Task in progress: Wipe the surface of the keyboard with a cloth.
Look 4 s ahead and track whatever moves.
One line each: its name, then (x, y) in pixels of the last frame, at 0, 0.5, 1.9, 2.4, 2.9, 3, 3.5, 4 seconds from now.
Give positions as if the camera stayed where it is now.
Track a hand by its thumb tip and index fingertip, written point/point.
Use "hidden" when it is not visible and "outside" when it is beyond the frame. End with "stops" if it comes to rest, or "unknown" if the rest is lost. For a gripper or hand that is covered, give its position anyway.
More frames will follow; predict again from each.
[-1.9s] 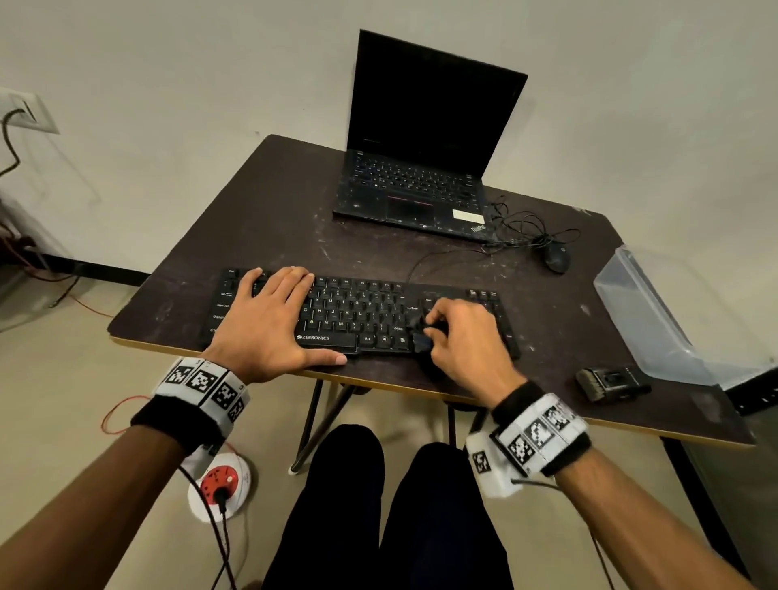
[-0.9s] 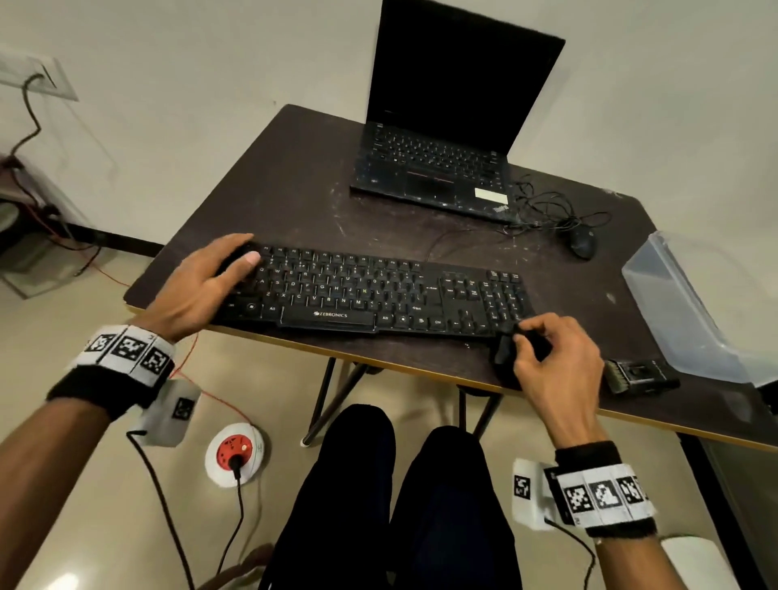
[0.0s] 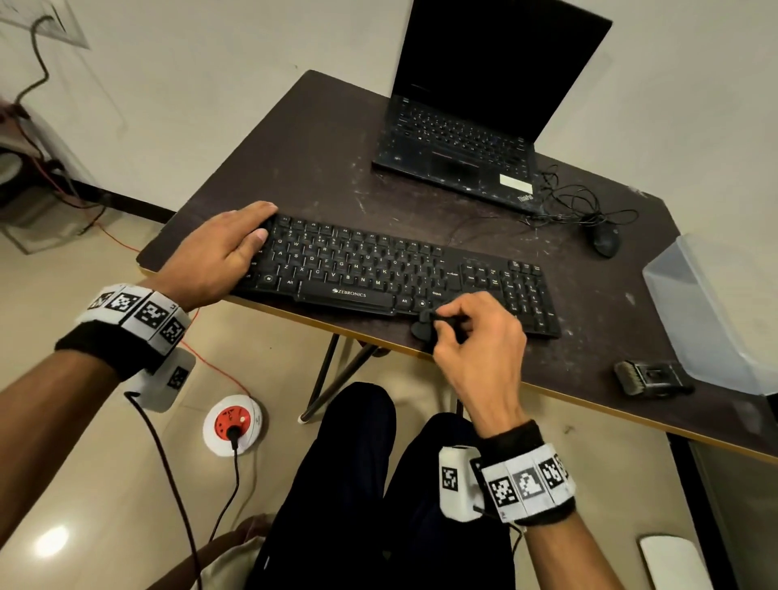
small black cloth: (432, 327) (390, 320) (241, 283) (232, 305) (197, 281) (222, 257) (253, 203) (302, 198)
left hand: (262, 233)/(274, 208) (261, 231)/(271, 208) (142, 275)/(163, 264) (378, 347)/(361, 348) (371, 365)/(374, 341) (376, 355)/(379, 313) (371, 355)/(358, 292) (374, 355)/(358, 281)
right hand: (441, 326)/(441, 320) (399, 326)/(396, 318) (265, 290)/(245, 276) (257, 305)/(224, 295) (204, 272)/(194, 272) (232, 244)/(219, 247) (275, 198)/(265, 194) (301, 208)/(328, 218)

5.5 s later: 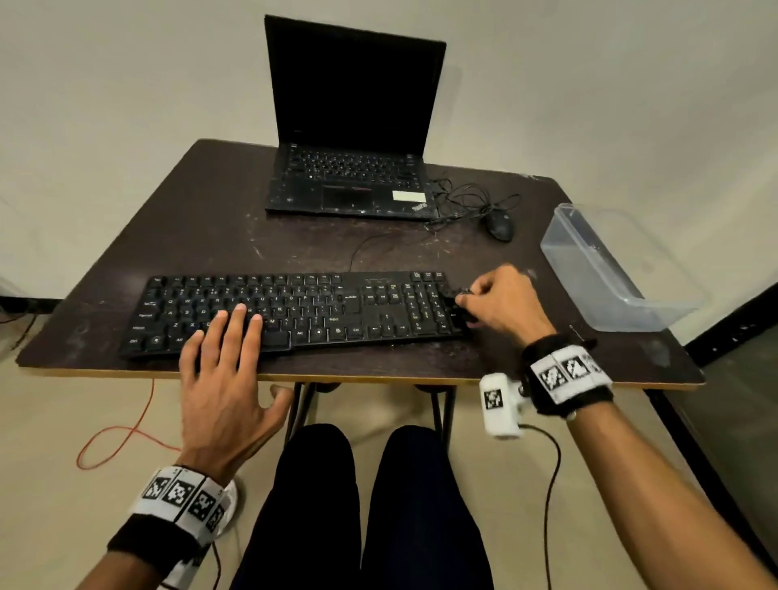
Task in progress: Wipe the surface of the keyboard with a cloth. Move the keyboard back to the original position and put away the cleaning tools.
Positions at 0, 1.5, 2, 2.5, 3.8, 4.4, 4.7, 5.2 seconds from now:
black keyboard: (298, 311) (298, 311) (298, 307) (319, 296) (353, 236) stops
small black cloth: (459, 304) (526, 310) (534, 302) (534, 302) (534, 302) (554, 300) (656, 232) (655, 276)
small black cleaning brush: (555, 341) (555, 341) (555, 341) (555, 341) (555, 341) (572, 346) (725, 252) hidden
left hand: (283, 383)/(249, 321) (274, 396)/(259, 323) (162, 322)/(115, 307) (205, 311)/(184, 281) (447, 294)/(454, 275) (542, 310)/(564, 298) (642, 246)/(668, 231) (639, 284)/(627, 273)
right hand: (460, 299)/(470, 307) (528, 314)/(539, 311) (426, 309)/(451, 292) (438, 323)/(467, 287) (558, 312)/(567, 306) (554, 362)/(576, 323) (697, 288)/(722, 223) (657, 298)/(635, 281)

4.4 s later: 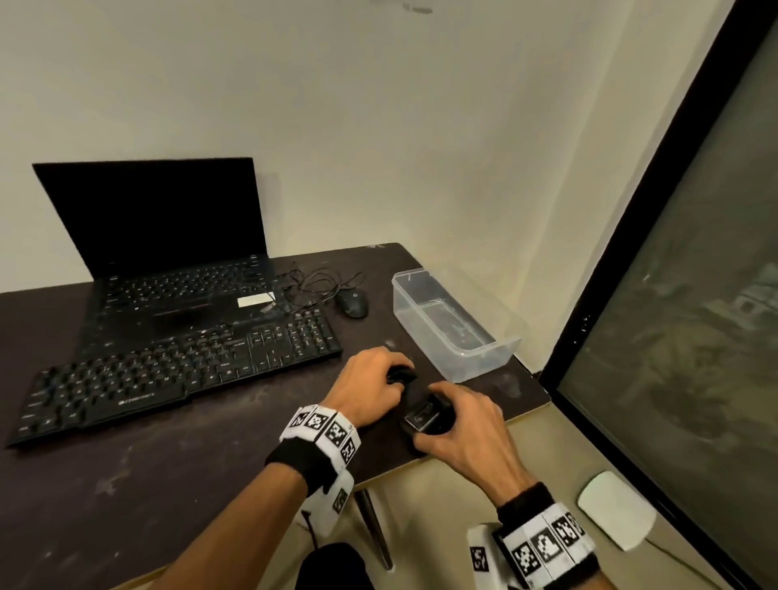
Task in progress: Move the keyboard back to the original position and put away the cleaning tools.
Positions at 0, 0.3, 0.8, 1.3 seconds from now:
small black cloth: (400, 375) (450, 298) (478, 324) (477, 336)
small black cleaning brush: (428, 416) (505, 302) hidden hidden
left hand: (397, 386)/(413, 366) (447, 310)/(463, 291) (471, 332)/(461, 324) (474, 330)/(461, 325)
right hand: (415, 440)/(428, 389) (494, 339)/(494, 278) (490, 339)/(470, 328) (491, 336)/(460, 304)

